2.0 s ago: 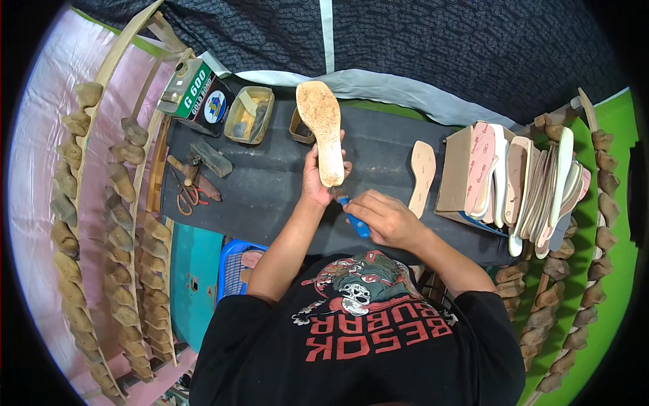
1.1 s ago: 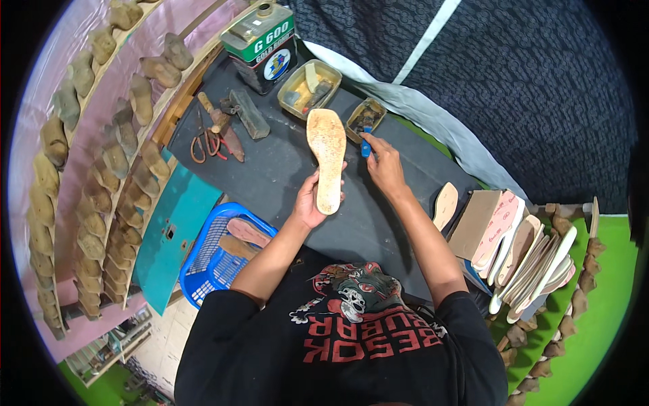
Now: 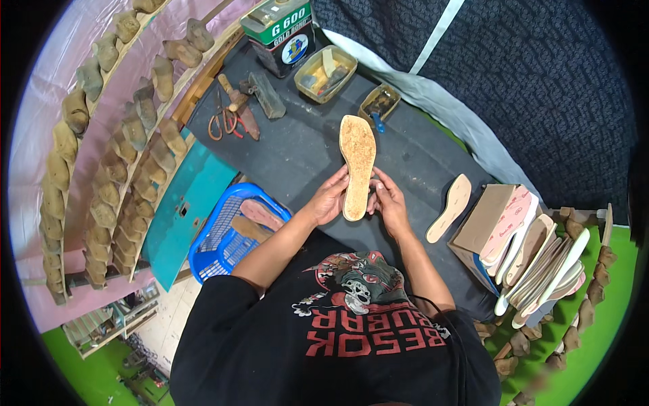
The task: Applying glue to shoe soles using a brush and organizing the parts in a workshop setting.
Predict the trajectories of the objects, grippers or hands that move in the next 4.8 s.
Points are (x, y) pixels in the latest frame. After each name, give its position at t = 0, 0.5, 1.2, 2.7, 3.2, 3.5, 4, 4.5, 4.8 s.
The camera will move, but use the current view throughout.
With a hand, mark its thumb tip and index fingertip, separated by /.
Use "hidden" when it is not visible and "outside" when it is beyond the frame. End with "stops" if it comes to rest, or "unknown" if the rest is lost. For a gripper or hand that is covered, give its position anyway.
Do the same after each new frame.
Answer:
tan glue-coated insole: (358, 166) (333, 194) (260, 206) (249, 233) (241, 234) (241, 234) hidden hidden hidden
cream insole with small markings: (451, 208) (451, 208) (451, 208) (451, 208) (451, 208) (451, 208) (451, 207) (443, 202) (422, 193)
left hand: (348, 176)/(359, 163) (328, 207)/(333, 190) (260, 218)/(269, 207) (259, 242)/(262, 239) (276, 232)/(283, 229) (318, 231)/(331, 226) (392, 230)/(403, 221) (415, 215)/(418, 207) (424, 190)/(432, 201)
right hand: (378, 184)/(373, 169) (350, 210)/(349, 188) (281, 222)/(279, 200) (276, 245)/(272, 239) (282, 238)/(282, 229) (329, 243)/(332, 229) (422, 231)/(442, 228) (422, 231)/(439, 224) (400, 229)/(420, 218)

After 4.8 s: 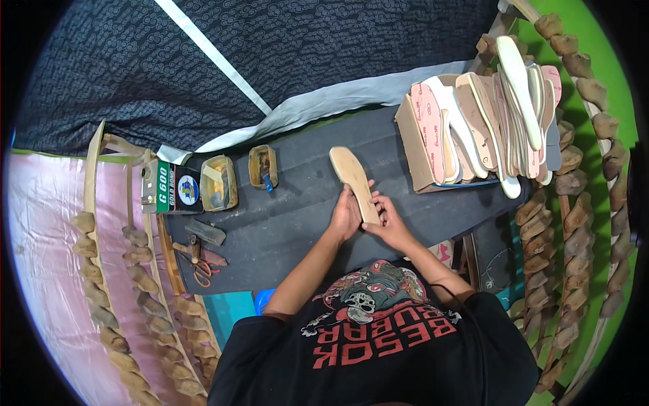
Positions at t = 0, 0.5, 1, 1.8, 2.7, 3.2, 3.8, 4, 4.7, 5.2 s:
blue-handled glue brush: (267, 180) (267, 180) (271, 183) (274, 173) (276, 173) (277, 173) (299, 174) (305, 189) (304, 194) (307, 184)
cream insole with small markings: (355, 185) (326, 214) (304, 221) (302, 226) (293, 219) (297, 221) (312, 218) (319, 216) stops
left hand: (349, 184)/(370, 180) (313, 205)/(338, 203) (292, 217)/(312, 210) (289, 224)/(308, 214) (277, 217)/(295, 205) (280, 219)/(301, 208) (300, 217)/(319, 209) (305, 216)/(329, 210) (298, 214)/(328, 212) (298, 212)/(331, 211)
right hand: (365, 226)/(372, 203) (333, 203)/(333, 196) (276, 188)/(270, 178) (277, 175)/(276, 168) (279, 174)/(279, 168) (281, 173)/(281, 168) (305, 176)/(303, 168) (313, 193)/(309, 182) (312, 197)/(311, 188) (313, 188)/(315, 181)

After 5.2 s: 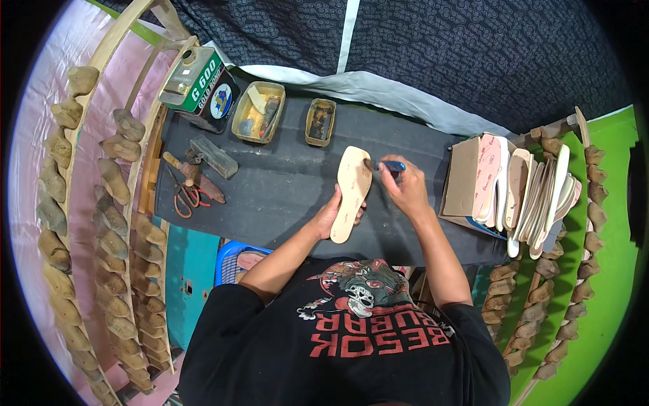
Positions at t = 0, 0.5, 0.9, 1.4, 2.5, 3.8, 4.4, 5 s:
blue-handled glue brush: (385, 165) (378, 183) (377, 188) (380, 180) (372, 170) (348, 126) (355, 173) (352, 185)
cream insole with small markings: (351, 193) (350, 190) (347, 187) (348, 187) (350, 194) (323, 199) (332, 198) (335, 201)
left hand: (334, 183)/(364, 196) (334, 179)/(364, 191) (330, 177)/(363, 188) (330, 176)/(364, 184) (336, 183)/(366, 194) (306, 191)/(334, 193) (316, 191)/(344, 195) (318, 196)/(343, 204)
right hand: (381, 170)/(385, 165) (377, 189)/(379, 181) (376, 194)/(378, 187) (381, 184)/(383, 178) (374, 174)/(375, 167) (349, 126)/(347, 124) (356, 179)/(356, 171) (353, 191)/(353, 182)

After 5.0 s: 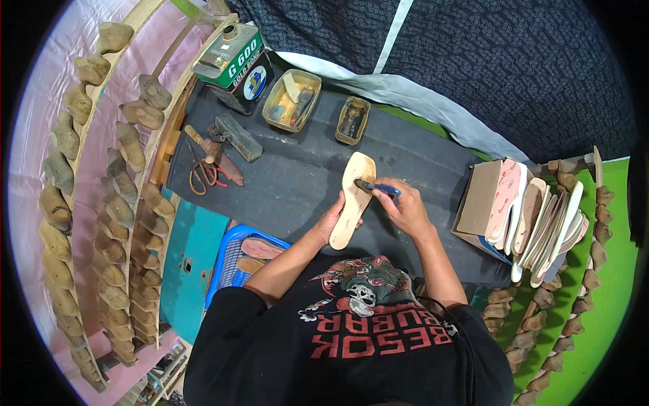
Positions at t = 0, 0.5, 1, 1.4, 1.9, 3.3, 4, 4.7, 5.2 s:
blue-handled glue brush: (377, 187) (378, 183) (374, 181) (380, 167) (389, 168) (374, 182) (387, 173) (403, 163) (399, 166)
cream insole with small markings: (354, 200) (356, 199) (355, 199) (358, 195) (358, 195) (361, 197) (363, 200) (366, 198) (368, 201)
left hand: (338, 192)/(361, 205) (342, 191)/(364, 198) (341, 194)/(363, 200) (344, 191)/(364, 193) (344, 192)/(363, 196) (348, 193)/(370, 202) (349, 194)/(373, 203) (352, 194)/(376, 206) (354, 196)/(378, 207)
right hand: (377, 193)/(379, 184) (378, 187)/(381, 181) (375, 189)/(377, 178) (379, 177)/(380, 161) (382, 174)/(385, 167) (373, 188)/(375, 179) (385, 180)/(386, 171) (401, 163)/(402, 159) (397, 167)/(398, 162)

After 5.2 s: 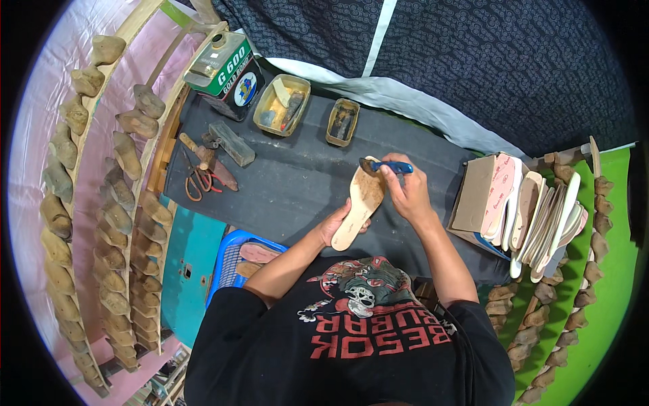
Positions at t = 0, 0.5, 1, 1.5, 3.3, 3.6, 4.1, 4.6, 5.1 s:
blue-handled glue brush: (387, 166) (389, 173) (371, 190) (372, 191) (381, 173) (371, 186) (362, 165) (354, 125) (365, 125)
cream insole with small markings: (361, 202) (355, 198) (355, 193) (357, 193) (361, 193) (361, 193) (354, 190) (338, 194) (338, 191)
left hand: (347, 198)/(371, 208) (341, 194)/(366, 204) (340, 187)/(365, 195) (345, 190)/(365, 193) (350, 197)/(364, 187) (349, 194)/(363, 185) (343, 191)/(355, 182) (328, 197)/(341, 188) (326, 194)/(338, 185)
right hand: (386, 167)/(387, 162) (389, 172)/(391, 169) (370, 192)/(373, 186) (371, 196)/(373, 189) (378, 177)/(381, 169) (369, 190)/(371, 183) (358, 169)/(361, 162) (352, 125)/(356, 125) (362, 126)/(365, 123)

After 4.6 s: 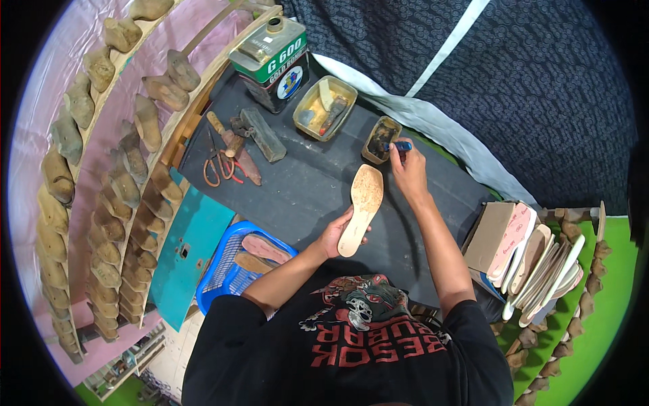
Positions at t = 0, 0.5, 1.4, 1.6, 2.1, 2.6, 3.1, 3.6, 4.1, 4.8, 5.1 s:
blue-handled glue brush: (396, 146) (407, 150) (410, 217) (406, 224) (405, 217) (413, 210) (413, 212) (412, 219) (416, 220) (421, 217) (414, 221)
cream insole with small markings: (362, 209) (363, 206) (384, 196) (386, 194) (383, 195) (392, 197) (390, 198) (394, 198) (397, 197) (395, 193) (394, 192)
left hand: (352, 210)/(365, 203) (351, 207)/(363, 200) (371, 198)/(386, 196) (373, 197)/(386, 190) (372, 200)/(382, 187) (379, 204)/(390, 189) (374, 206)/(385, 189) (378, 206)/(387, 191) (380, 203)/(392, 192) (380, 197)/(394, 190) (378, 197)/(393, 189)
right hand: (394, 146)/(396, 146) (405, 150)/(407, 147) (408, 225)/(413, 213) (403, 234)/(407, 223) (401, 226)/(407, 215) (409, 218)/(414, 208) (409, 216)/(414, 209) (406, 221)/(413, 213) (409, 225)/(417, 216) (415, 220)/(423, 213) (410, 224)/(418, 216)

